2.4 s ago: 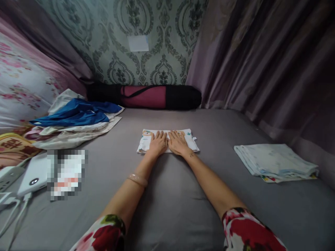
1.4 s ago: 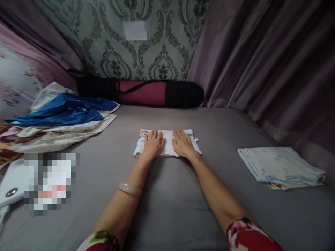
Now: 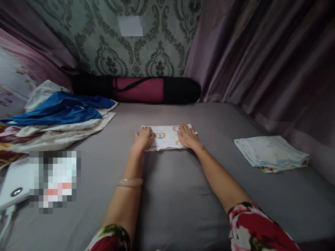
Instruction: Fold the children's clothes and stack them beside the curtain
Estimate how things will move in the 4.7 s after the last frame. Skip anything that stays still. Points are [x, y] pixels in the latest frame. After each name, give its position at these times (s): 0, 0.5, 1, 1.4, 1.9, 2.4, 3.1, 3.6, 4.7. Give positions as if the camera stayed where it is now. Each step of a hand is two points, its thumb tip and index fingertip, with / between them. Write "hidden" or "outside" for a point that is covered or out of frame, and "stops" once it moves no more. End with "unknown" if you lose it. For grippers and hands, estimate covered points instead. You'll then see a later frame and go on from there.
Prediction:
left hand: [153, 133]/[153, 132] [150, 131]/[152, 128] [143, 130]/[144, 124] [142, 131]/[144, 124] [140, 130]/[142, 124] [140, 130]/[141, 123] [165, 135]/[165, 128] [164, 134]/[162, 128] [151, 130]/[146, 128]
right hand: [179, 132]/[180, 127] [171, 134]/[173, 128] [162, 134]/[165, 128] [155, 135]/[158, 128] [149, 136]/[152, 129] [140, 137]/[142, 129] [169, 135]/[166, 128] [172, 134]/[171, 127] [181, 130]/[183, 126]

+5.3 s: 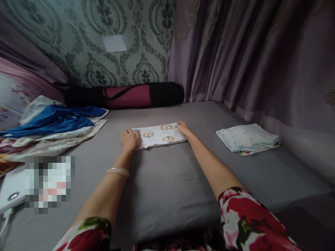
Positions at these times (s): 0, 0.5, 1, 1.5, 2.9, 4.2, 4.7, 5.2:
white baby garment with orange lion print: [159, 135] [156, 136] [155, 136] [192, 131] [242, 135] [224, 131] stops
left hand: [138, 132]/[131, 133] [134, 138]/[131, 142] [136, 134]/[132, 136] [177, 122]/[175, 116] [232, 140]/[230, 136] [148, 135]/[148, 135] [127, 133]/[125, 131] [124, 133]/[123, 133]
right hand: [176, 124]/[175, 124] [177, 130]/[177, 131] [176, 136]/[175, 128] [213, 128]/[211, 120] [276, 133]/[272, 127] [243, 126]/[243, 125] unknown

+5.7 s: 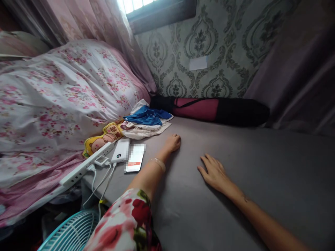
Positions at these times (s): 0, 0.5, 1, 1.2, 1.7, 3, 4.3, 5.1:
blue Pepsi T-shirt: [148, 116] [148, 116] [148, 116] [153, 115] [162, 121] [216, 148] [256, 163] [227, 179]
left hand: [180, 140]/[181, 141] [146, 121]/[149, 119] [140, 118]/[140, 120] [140, 113]/[139, 114] [171, 115]/[174, 113] [220, 165]/[218, 153] [206, 124]/[202, 123] [205, 153]/[204, 154]
right hand: [200, 166]/[201, 158] [200, 166]/[200, 158] [201, 167]/[200, 158] [201, 166]/[200, 158] [201, 166]/[200, 158] [255, 146]/[257, 149] outside [252, 168]/[256, 172]

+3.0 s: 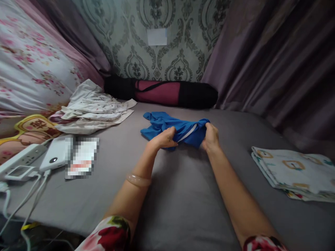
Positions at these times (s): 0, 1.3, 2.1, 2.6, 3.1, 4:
blue Pepsi T-shirt: [175, 130] [200, 140] [184, 157] [185, 156] [187, 156] [194, 98]
left hand: [177, 146]/[177, 135] [155, 107]/[153, 107] [166, 137]/[166, 138] [172, 139]/[169, 137] [173, 132]/[171, 135] [144, 36]/[150, 33]
right hand: [204, 124]/[205, 127] [255, 119]/[249, 121] [202, 143]/[205, 145] [205, 146]/[206, 144] [205, 144]/[207, 144] [290, 41]/[273, 36]

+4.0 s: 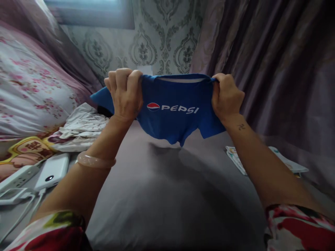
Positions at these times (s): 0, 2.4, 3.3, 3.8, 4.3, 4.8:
blue Pepsi T-shirt: [174, 112] [177, 117] [173, 135] [171, 182] [171, 181] [169, 168]
left hand: [141, 81]/[144, 78] [148, 86]/[151, 85] [97, 59]/[109, 39] [148, 124]/[147, 126] [153, 135]/[153, 137] [152, 129]/[152, 130]
right hand: [212, 83]/[208, 79] [205, 83]/[201, 83] [255, 68]/[242, 67] [195, 125]/[194, 126] [188, 136]/[188, 139] [183, 130]/[184, 131]

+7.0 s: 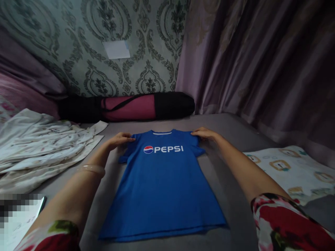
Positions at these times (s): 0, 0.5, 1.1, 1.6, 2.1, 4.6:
right hand: [191, 134]/[194, 135] [194, 134]/[198, 135] [198, 134]/[197, 136] [200, 136]/[199, 134] [198, 139]/[196, 136] [205, 137]/[204, 136]

